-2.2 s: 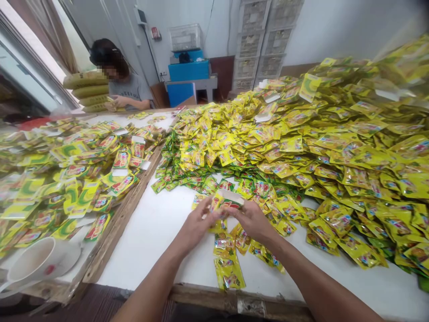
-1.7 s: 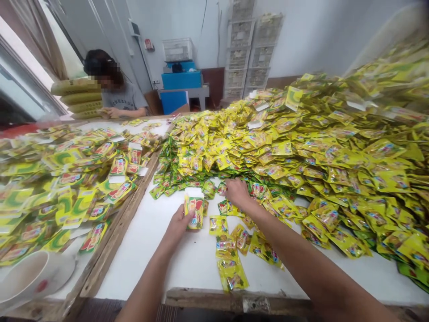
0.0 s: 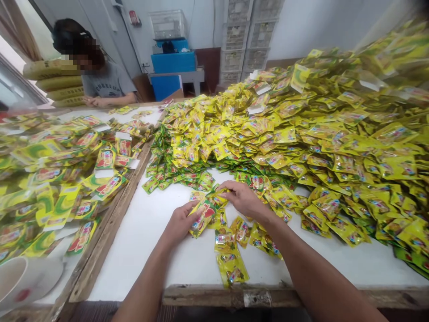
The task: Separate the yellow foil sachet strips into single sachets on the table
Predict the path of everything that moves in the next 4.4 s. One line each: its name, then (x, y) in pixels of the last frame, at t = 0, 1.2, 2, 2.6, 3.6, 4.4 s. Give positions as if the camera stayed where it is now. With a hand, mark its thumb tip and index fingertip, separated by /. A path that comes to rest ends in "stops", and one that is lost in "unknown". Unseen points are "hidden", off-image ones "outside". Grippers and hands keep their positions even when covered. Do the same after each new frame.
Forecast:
pile of yellow-green cartons: (57, 174) (57, 174) (57, 174) (57, 174) (57, 174) (19, 184)
left hand: (204, 210)/(206, 201) (203, 212)/(203, 202) (208, 217)/(207, 207) (215, 219)/(212, 209) outside (61, 221)/(28, 208)
right hand: (223, 192)/(220, 192) (212, 203)/(216, 190) (210, 206)/(207, 195) (209, 204)/(206, 191) (144, 210)/(153, 185) (101, 207)/(99, 178)

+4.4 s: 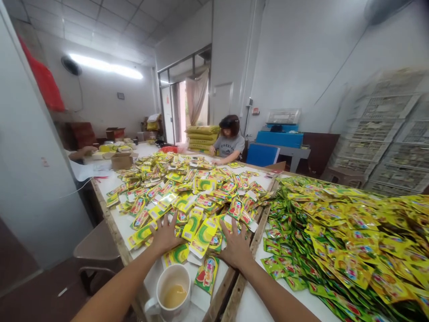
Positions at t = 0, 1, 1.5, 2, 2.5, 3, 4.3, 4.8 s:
pile of yellow-green cartons: (188, 199) (202, 181) (211, 189) (230, 205) stops
right hand: (215, 251)/(222, 221) (216, 216)/(222, 193) (270, 221)/(278, 215) outside outside outside outside outside

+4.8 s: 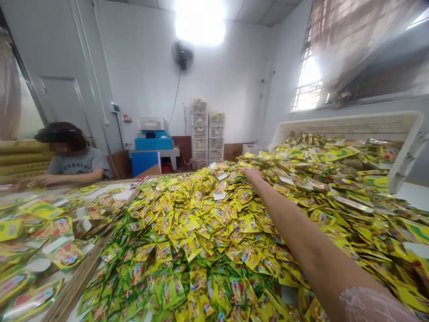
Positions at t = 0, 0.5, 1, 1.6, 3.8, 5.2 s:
yellow-green carton: (247, 167) (209, 189) outside outside hidden hidden
small bunch of yellow foil sachets: outside outside outside (233, 312) hidden hidden
right hand: (237, 167)/(245, 169) (214, 200)/(217, 200) outside (224, 318)/(228, 307) (201, 195)/(207, 177) outside

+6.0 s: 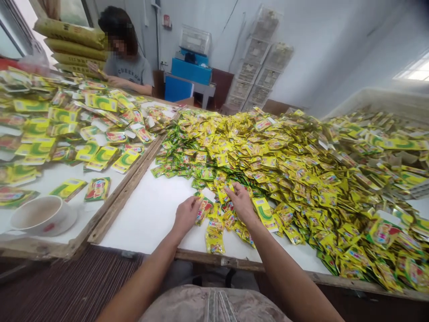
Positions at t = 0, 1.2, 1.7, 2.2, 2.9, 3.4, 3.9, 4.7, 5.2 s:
yellow-green carton: (203, 207) (176, 215) (174, 217) (202, 219) (224, 231) (219, 233) hidden hidden hidden
yellow-green carton: (265, 213) (265, 213) (265, 213) (265, 213) (265, 213) (265, 213) (262, 208) (187, 205) (190, 203)
green foil sachet: hidden (201, 173) (187, 196) (211, 198) hidden hidden hidden hidden hidden
left hand: (202, 202)/(203, 201) (181, 204)/(181, 197) (179, 208)/(178, 198) (210, 209)/(208, 203) (231, 224)/(226, 211) (229, 223)/(224, 212) unknown
right hand: (225, 188)/(228, 192) (202, 175)/(204, 168) (184, 195)/(186, 193) (211, 204)/(210, 196) (235, 215)/(232, 214) (221, 225)/(221, 215) (260, 214)/(266, 203) (230, 188)/(227, 183) (227, 197)/(223, 194)

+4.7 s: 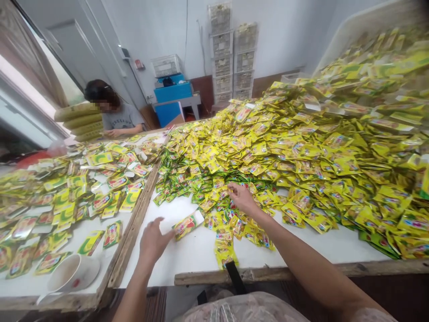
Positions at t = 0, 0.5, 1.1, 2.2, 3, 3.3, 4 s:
yellow-green carton: (187, 225) (186, 224) (186, 224) (186, 224) (189, 225) (197, 224) (204, 221)
small bunch of yellow foil sachets: (225, 194) (218, 204) (221, 199) (221, 194) (221, 199) (219, 201) (214, 207)
left hand: (180, 226)/(172, 224) (217, 201)/(212, 206) (225, 200)/(218, 203) (219, 196)/(215, 197) (191, 230)/(181, 219) (199, 221)/(193, 223) (206, 219)/(202, 218)
right hand: (226, 193)/(222, 189) (221, 205)/(219, 202) (221, 199)/(222, 198) (223, 193)/(225, 196) (218, 202)/(221, 205) unknown

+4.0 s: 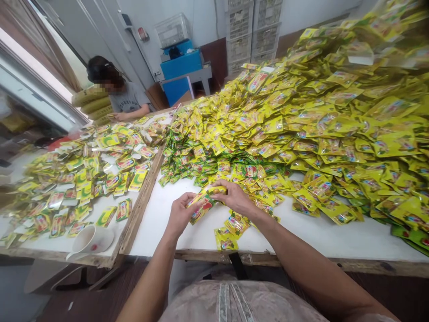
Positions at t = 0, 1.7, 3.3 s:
yellow foil sachet strip: hidden (221, 205) (231, 175)
right hand: (212, 197)/(211, 191) (221, 209)/(218, 197) (228, 175)/(227, 174)

